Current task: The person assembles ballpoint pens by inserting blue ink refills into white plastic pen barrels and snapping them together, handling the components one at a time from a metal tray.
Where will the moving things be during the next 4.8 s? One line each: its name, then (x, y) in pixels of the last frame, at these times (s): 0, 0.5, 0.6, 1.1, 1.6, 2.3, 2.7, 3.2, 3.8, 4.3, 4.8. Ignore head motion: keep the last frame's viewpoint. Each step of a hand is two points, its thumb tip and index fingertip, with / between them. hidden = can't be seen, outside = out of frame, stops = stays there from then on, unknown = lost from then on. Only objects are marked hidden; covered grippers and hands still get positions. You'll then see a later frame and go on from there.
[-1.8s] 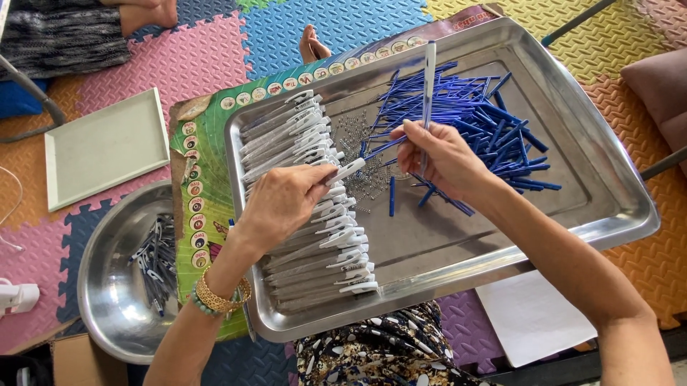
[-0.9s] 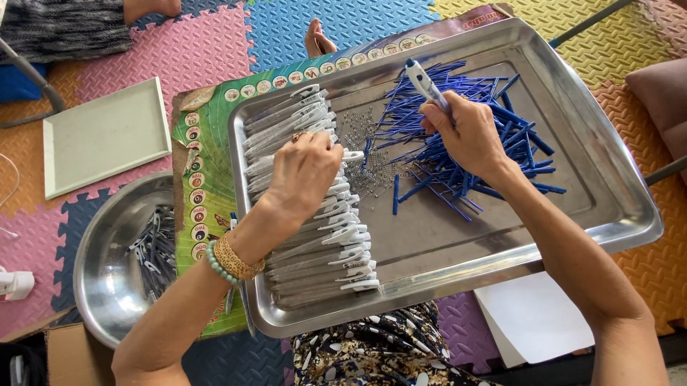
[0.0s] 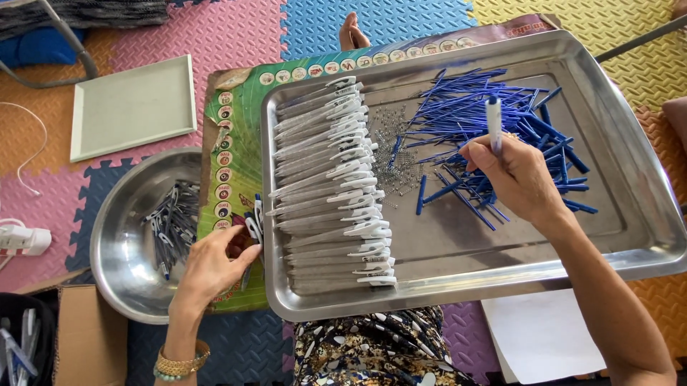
white and blue ballpoint pen: (495, 134) (540, 146) (523, 158) (443, 172) (444, 176) (435, 197) (483, 144) (556, 56) (497, 76) (445, 147) (497, 94)
white and clear pen: (253, 231) (240, 216) (265, 209) (345, 210) (358, 204) (363, 199) (359, 198) (368, 218) (361, 187) (334, 147) hidden
left hand: (259, 248)/(240, 229) (250, 218)/(245, 194) (266, 213)/(265, 182) (347, 208)/(360, 180) (361, 205)/(366, 173) (368, 196)/(366, 167) (364, 197)/(368, 171) (376, 220)/(389, 191) (361, 190)/(379, 167) (351, 156)/(360, 151) (393, 173)/(397, 153)
right hand: (476, 149)/(465, 158) (487, 150)/(469, 171) (448, 169)/(436, 172) (375, 195)/(376, 184) (372, 190)/(375, 180) (371, 189)/(377, 190) (400, 163)/(402, 166) (521, 76)/(508, 91) (463, 104)/(454, 120) (447, 131)/(439, 129) (457, 112)/(444, 122)

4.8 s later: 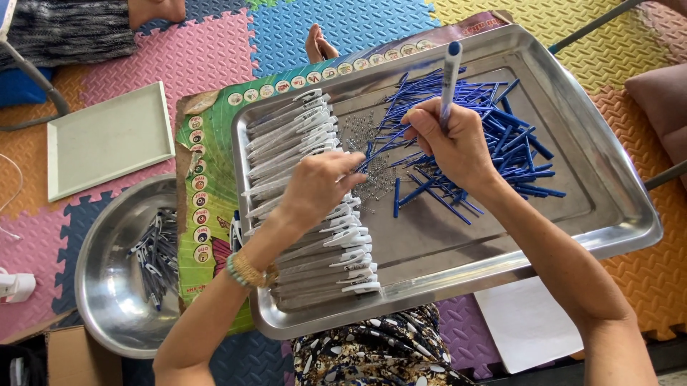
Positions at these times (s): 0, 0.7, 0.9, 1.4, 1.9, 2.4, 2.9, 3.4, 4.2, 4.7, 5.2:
white and blue ballpoint pen: (449, 91) (526, 51) (521, 49) (429, 167) (401, 167) (393, 167) (383, 200) (417, 93) (428, 121) (467, 103) (438, 122)
white and clear pen: hidden (237, 240) (228, 238) (278, 218) (323, 214) (320, 208) (324, 204) (357, 220) (337, 144) (276, 132) (283, 163)
left hand: (365, 176)/(367, 157) (243, 254)/(223, 219) (226, 254)/(223, 232) (280, 222)/(284, 190) (323, 214)/(330, 183) (323, 209)/(320, 178) (327, 203)/(328, 179) (363, 216)/(372, 191) (339, 155)/(364, 155) (276, 143)/(300, 137) (283, 171)/(294, 161)
right hand: (414, 112)/(404, 123) (496, 65)/(487, 68) (495, 70)/(471, 102) (356, 192)/(353, 178) (339, 195)/(342, 183) (328, 193)/(331, 183) (336, 193)/(344, 191) (398, 124)/(399, 137) (396, 137)/(379, 148) (436, 116)/(432, 116) (445, 108)/(432, 104)

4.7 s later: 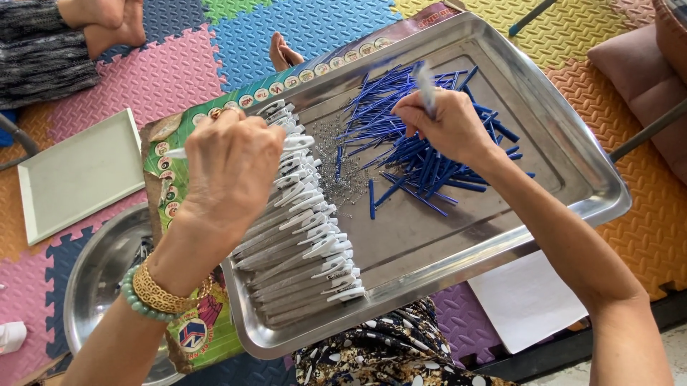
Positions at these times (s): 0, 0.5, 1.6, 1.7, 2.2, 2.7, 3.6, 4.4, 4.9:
white and blue ballpoint pen: (427, 94) (404, 115) (451, 97) (465, 106) (428, 133) (356, 158) (378, 160) (341, 122) (360, 93)
white and clear pen: (240, 148) (258, 176) hidden hidden hidden hidden hidden hidden hidden
white and clear pen: hidden hidden (199, 258) (200, 258) (166, 239) (289, 225) (314, 209) (315, 217) (281, 204)
left hand: (242, 159)/(266, 150) (258, 184)/(268, 172) (191, 265)/(170, 232) (193, 268)/(173, 234) (163, 258)/(164, 243) (286, 239)/(291, 200) (321, 213)/(318, 187) (323, 219)/(326, 192) (287, 207)/(293, 184)
right hand: (399, 111)/(395, 111) (409, 101)/(395, 99) (409, 105)/(427, 119) (414, 108)/(410, 128) (372, 146)/(374, 157) (305, 197)/(302, 189) (323, 190)/(324, 182) (324, 152)/(331, 159) (348, 125)/(351, 111)

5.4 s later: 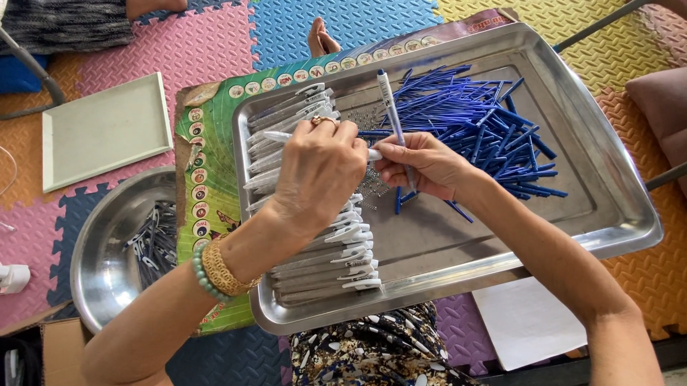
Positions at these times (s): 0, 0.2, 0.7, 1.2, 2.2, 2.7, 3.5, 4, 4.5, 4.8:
white and blue ballpoint pen: (396, 129) (437, 105) (439, 106) (480, 84) (491, 81) (508, 85) (412, 150) (412, 155) (426, 183) (405, 125)
white and clear pen: (322, 145) (296, 135) (289, 146) hidden hidden hidden hidden hidden hidden hidden
white and clear pen: hidden hidden hidden hidden (252, 337) (177, 260) (325, 192) (331, 191) (333, 196) (341, 215)
left hand: (349, 147)/(350, 149) (316, 138)/(319, 142) (283, 158)/(297, 149) (238, 167)/(234, 143) (255, 335)/(235, 265) (182, 306)/(181, 285) (327, 197)/(336, 171) (334, 198)/(336, 162) (339, 196)/(342, 163) (349, 214)/(362, 185)
right hand: (384, 146)/(374, 148) (420, 133)/(415, 132) (439, 117)/(440, 118) (478, 97)/(479, 83) (478, 91)/(474, 87) (477, 91)/(460, 110) (351, 177)/(353, 165) (348, 175)/(353, 166) (346, 181)/(352, 182) (364, 154)/(361, 157)

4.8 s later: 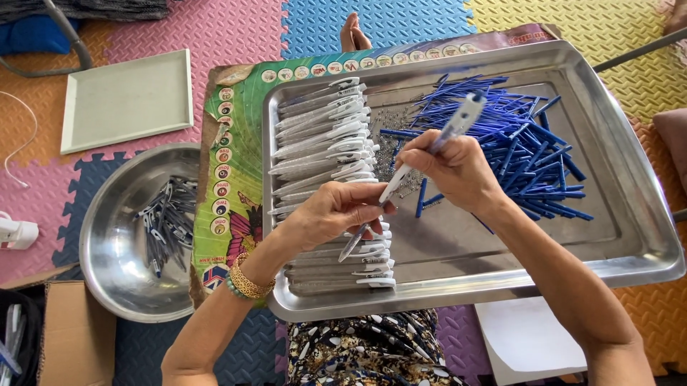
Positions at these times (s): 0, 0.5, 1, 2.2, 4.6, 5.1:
white and blue ballpoint pen: (451, 131) (445, 99) (509, 78) (589, 107) hidden (568, 179)
white and clear pen: (372, 213) (366, 198) (355, 157) hidden hidden hidden
bunch of white and blue pens: (169, 222) (169, 222) (169, 222) (169, 222) (226, 177) (239, 201)
left hand: (382, 213)/(397, 186) (368, 206)/(382, 178) (368, 157)/(369, 167) (156, 177)/(157, 161) (251, 186)/(222, 156) (230, 188)/(226, 189)
right hand: (404, 155)/(400, 158) (431, 130)/(436, 151) (504, 100)/(529, 127) (570, 124)/(556, 134) unknown

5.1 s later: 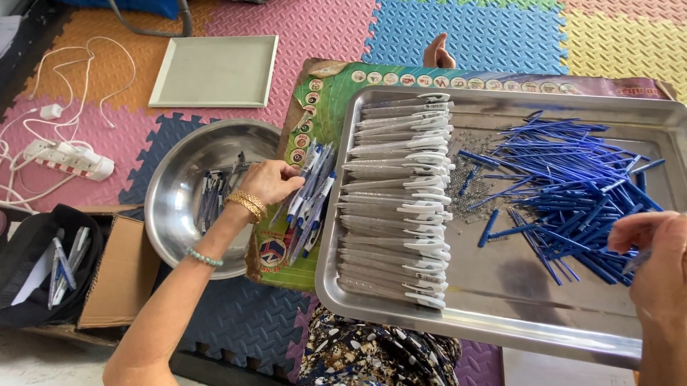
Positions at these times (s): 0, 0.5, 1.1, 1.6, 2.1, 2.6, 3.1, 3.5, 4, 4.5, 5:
white and blue ballpoint pen: (642, 257) (676, 228) (628, 218) (542, 203) (529, 222) (539, 151) (665, 121) (675, 129) (671, 147) (676, 157) (683, 164)
white and clear pen: hidden (287, 183) (364, 189) (431, 213) (434, 209) (435, 217) (415, 197) (393, 148) (399, 128) hidden hidden
white and clear pen: hidden hidden hidden hidden hidden hidden hidden hidden hidden (291, 181) (282, 150)
left hand: (302, 181)/(297, 180) (290, 182)/(287, 173) (366, 196)/(379, 166) (435, 218)/(449, 188) (440, 215)/(447, 181) (445, 222)/(460, 195) (426, 196)/(426, 194) (419, 148)/(398, 163) (393, 138)/(409, 122) (295, 183)/(292, 172) (291, 166)/(286, 155)
right hand: (671, 213)/(618, 224) (634, 212)/(612, 227) (535, 220)/(545, 207) (466, 204)/(473, 196) (457, 201)/(467, 198) (499, 167)/(490, 156) (631, 131)/(617, 148) (626, 143)/(609, 154) (651, 166)/(637, 170) (638, 173)/(619, 174) (632, 177)/(601, 188)

